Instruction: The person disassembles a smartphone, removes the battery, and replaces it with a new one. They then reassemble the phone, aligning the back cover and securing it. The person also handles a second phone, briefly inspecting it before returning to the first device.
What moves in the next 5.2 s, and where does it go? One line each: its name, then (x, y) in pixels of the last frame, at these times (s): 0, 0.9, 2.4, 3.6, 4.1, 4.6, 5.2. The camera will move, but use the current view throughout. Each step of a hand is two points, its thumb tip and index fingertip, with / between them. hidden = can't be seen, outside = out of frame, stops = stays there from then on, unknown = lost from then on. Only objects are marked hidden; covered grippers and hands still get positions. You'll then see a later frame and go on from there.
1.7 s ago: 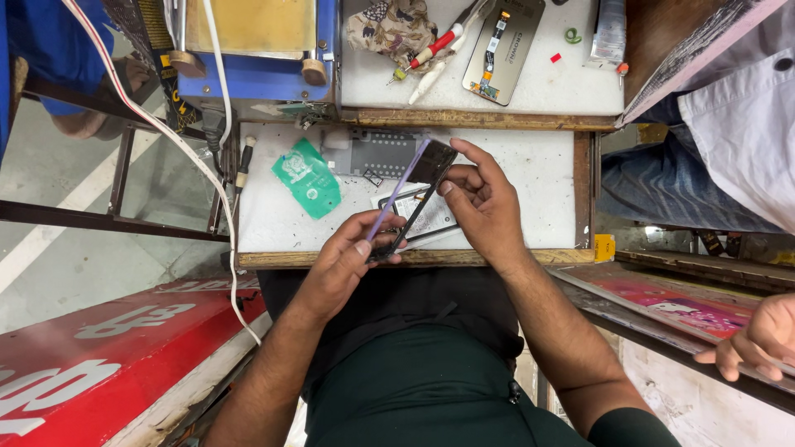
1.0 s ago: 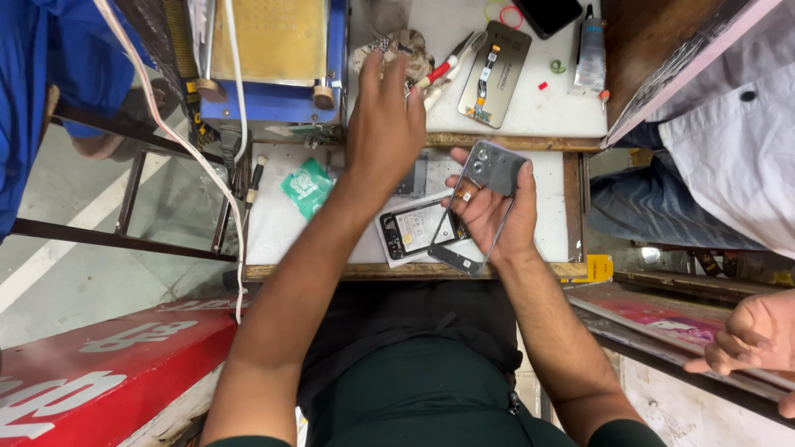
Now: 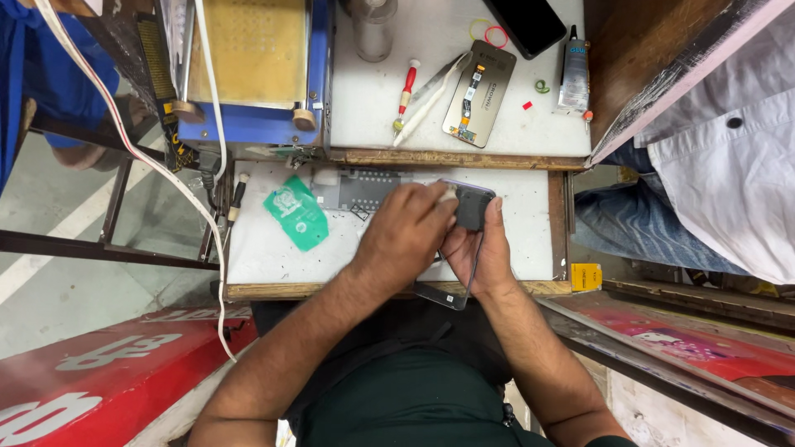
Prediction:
purple phone mid-frame: (457, 246) (444, 252) (415, 253) (424, 244) stops
patterned cloth rag: (445, 194) (422, 200) (276, 230) stops
left hand: (448, 221)/(450, 200) (424, 226)/(429, 202) (397, 305)/(385, 247) (410, 280)/(420, 232) (406, 277)/(415, 230) (408, 279)/(417, 233) (392, 287)/(387, 238)
right hand: (504, 199)/(458, 194) (491, 213)/(443, 208) (472, 233)/(471, 184) (465, 283)/(463, 265) (455, 272)/(461, 242) (448, 264)/(456, 247) (438, 270)/(453, 235)

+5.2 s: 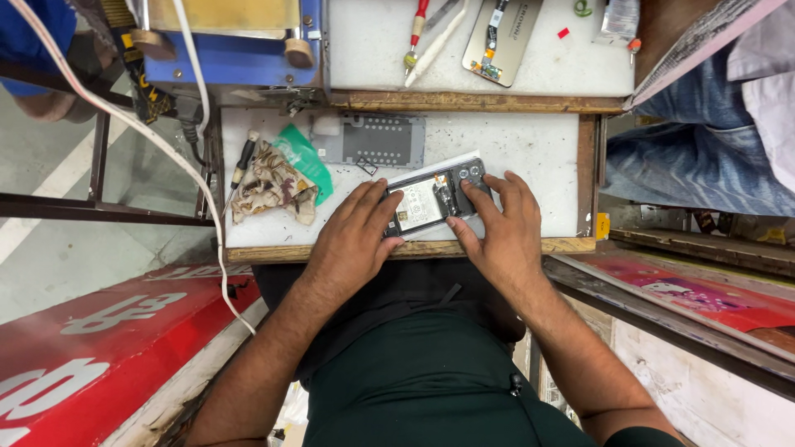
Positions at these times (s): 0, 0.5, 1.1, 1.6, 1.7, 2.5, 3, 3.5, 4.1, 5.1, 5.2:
purple phone mid-frame: (430, 199) (430, 198) (430, 201) (450, 206) (451, 206) (433, 205) (433, 216) (442, 215) (447, 220) (452, 197) (448, 195)
smartphone with exposed battery: (430, 200) (428, 199) (431, 201) (453, 199) (452, 200) (436, 203) (434, 216) (443, 214) (450, 221) (448, 204) (445, 202)
left hand: (401, 244)/(395, 192) (397, 233)/(381, 186) (385, 196)/(385, 177) (430, 238)/(437, 213) (427, 226)/(440, 204) (401, 206)/(399, 194) (415, 219)/(421, 210) (412, 222)/(414, 212) (419, 226)/(428, 210) (454, 236)/(418, 162) (454, 231)/(416, 157)
right hand: (451, 225)/(467, 187) (445, 224)/(472, 184) (447, 226)/(468, 185) (436, 232)/(445, 217) (442, 231)/(447, 212) (450, 207)/(449, 182) (443, 220)/(433, 199) (468, 217)/(462, 194) (456, 229)/(450, 207) (454, 205)/(459, 181) (451, 203)/(457, 176)

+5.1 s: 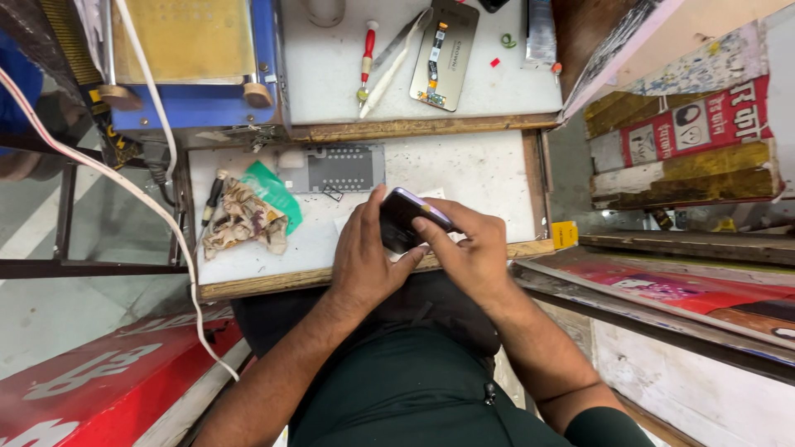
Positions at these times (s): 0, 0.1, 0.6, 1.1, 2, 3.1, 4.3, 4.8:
purple phone mid-frame: (415, 216) (411, 214) (406, 210) (379, 195) (376, 194) (389, 196) (382, 196) (368, 198)
smartphone with exposed battery: (410, 221) (406, 219) (403, 215) (377, 195) (372, 195) (387, 200) (381, 200) (365, 201)
left hand: (423, 254)/(380, 186) (422, 248)/(378, 183) (433, 252)/(376, 182) (402, 227)/(377, 173) (404, 230)/(357, 174) (427, 258)/(378, 181) (428, 245)/(367, 180) (390, 235)/(352, 179)
right hand: (417, 222)/(419, 200) (413, 221)/(416, 195) (412, 215)/(415, 189) (401, 249)/(392, 203) (411, 224)/(417, 208) (399, 204)/(409, 193) (394, 206)/(402, 183) (426, 242)/(428, 224)

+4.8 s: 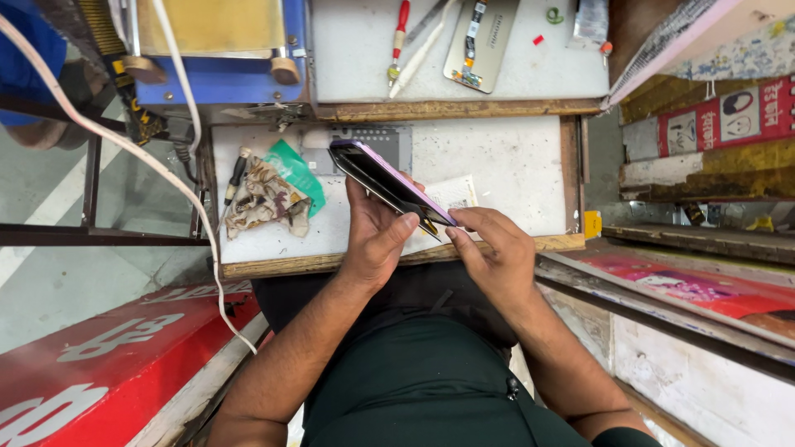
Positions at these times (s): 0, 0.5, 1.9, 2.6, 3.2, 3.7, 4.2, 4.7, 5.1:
purple phone mid-frame: (394, 181) (366, 189) (410, 205) (405, 198) (417, 180) (417, 190) stops
smartphone with exposed battery: (390, 185) (366, 189) (407, 205) (405, 198) (417, 180) (417, 190) stops
white printed card: (442, 209) (430, 213) (479, 170) stops
left hand: (415, 221)/(377, 161) (388, 214)/(350, 148) (424, 239)/(394, 162) (432, 223)/(377, 145) (438, 209)/(381, 124) (432, 221)/(389, 130) stops
right hand: (451, 230)/(454, 212) (436, 247)/(432, 217) (444, 264)/(443, 211) (446, 227)/(437, 200) (448, 191)/(438, 180) (441, 199)/(436, 189) (439, 195)/(432, 185) stops

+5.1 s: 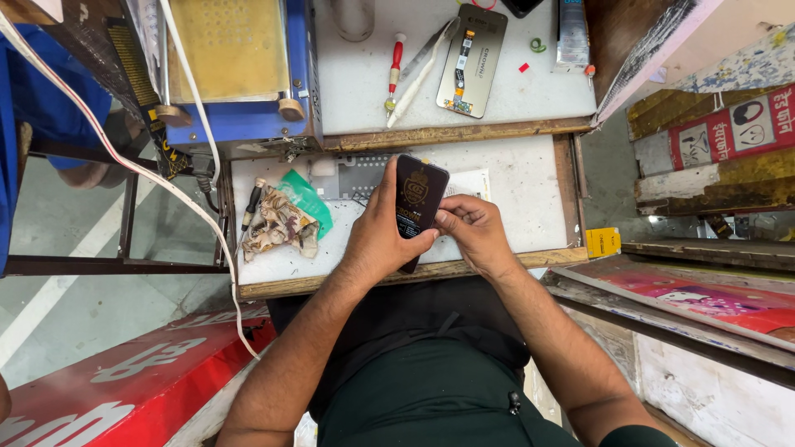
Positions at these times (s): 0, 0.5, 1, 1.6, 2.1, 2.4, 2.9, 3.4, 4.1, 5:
purple phone mid-frame: (417, 209) (415, 210) (417, 209) (418, 209) (419, 217) (421, 218) (407, 204) (400, 196) (422, 217) (423, 233)
smartphone with exposed battery: (417, 209) (416, 209) (417, 208) (417, 209) (419, 217) (421, 218) (407, 204) (400, 196) (421, 217) (419, 234)
patterned cloth rag: (280, 223) (280, 223) (280, 223) (280, 223) (280, 223) (280, 223) (280, 223) (280, 223) (280, 223) (332, 221)
white printed card: (467, 185) (467, 185) (467, 185) (467, 185) (467, 185) (467, 185) (467, 185) (425, 211) (412, 235) (412, 235)
left hand: (436, 236)/(389, 155) (434, 238)/(388, 157) (435, 238)/(389, 158) (436, 238)/(389, 158) (410, 219)/(380, 168) (404, 230)/(409, 205) (396, 220)/(396, 193) (385, 217)/(385, 195) (370, 230)/(353, 210) (326, 218)/(322, 205)
right hand: (442, 215)/(434, 206) (441, 216)/(434, 207) (441, 215)/(434, 206) (442, 215)/(434, 206) (445, 210)/(445, 209) (448, 209)/(447, 208) (423, 255)/(417, 223) (445, 247)/(442, 222) (445, 251)/(438, 187) (398, 258)/(386, 213)

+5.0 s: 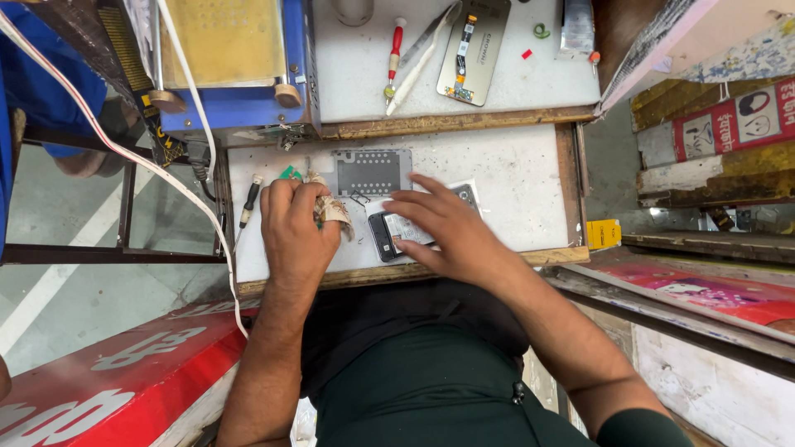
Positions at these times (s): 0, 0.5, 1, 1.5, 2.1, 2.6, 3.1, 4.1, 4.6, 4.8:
patterned cloth rag: (330, 211) (392, 180) (535, 37) (540, 52) stops
green plastic film: (291, 175) (291, 175) (291, 175) (295, 203) (261, 187) (284, 170) (255, 201) stops
black screwdriver: (250, 202) (250, 202) (252, 192) (270, 198) (220, 208) (268, 196) (261, 229) (355, 255) (329, 224) (273, 221)
grey phone back cover: (365, 171) (365, 171) (365, 171) (365, 171) (365, 171) (365, 171) (365, 171) (456, 138) (497, 134) (487, 150)
left hand: (325, 208)/(320, 195) (343, 226)/(342, 199) (259, 219)/(255, 192) (304, 218)/(263, 185) (240, 203)/(229, 202) (277, 202)/(261, 187) (253, 245)/(251, 213) (366, 256)/(360, 228) (339, 236)/(331, 210) (285, 223)/(286, 204)
right hand: (397, 249)/(385, 204) (402, 181)/(381, 159) (554, 84)/(549, 39) (478, 196)/(482, 160) (460, 254)/(454, 205) (461, 258)/(446, 216) (418, 205)/(411, 165) (512, 158)/(512, 146) (554, 159)/(557, 142) (558, 147)/(552, 129)

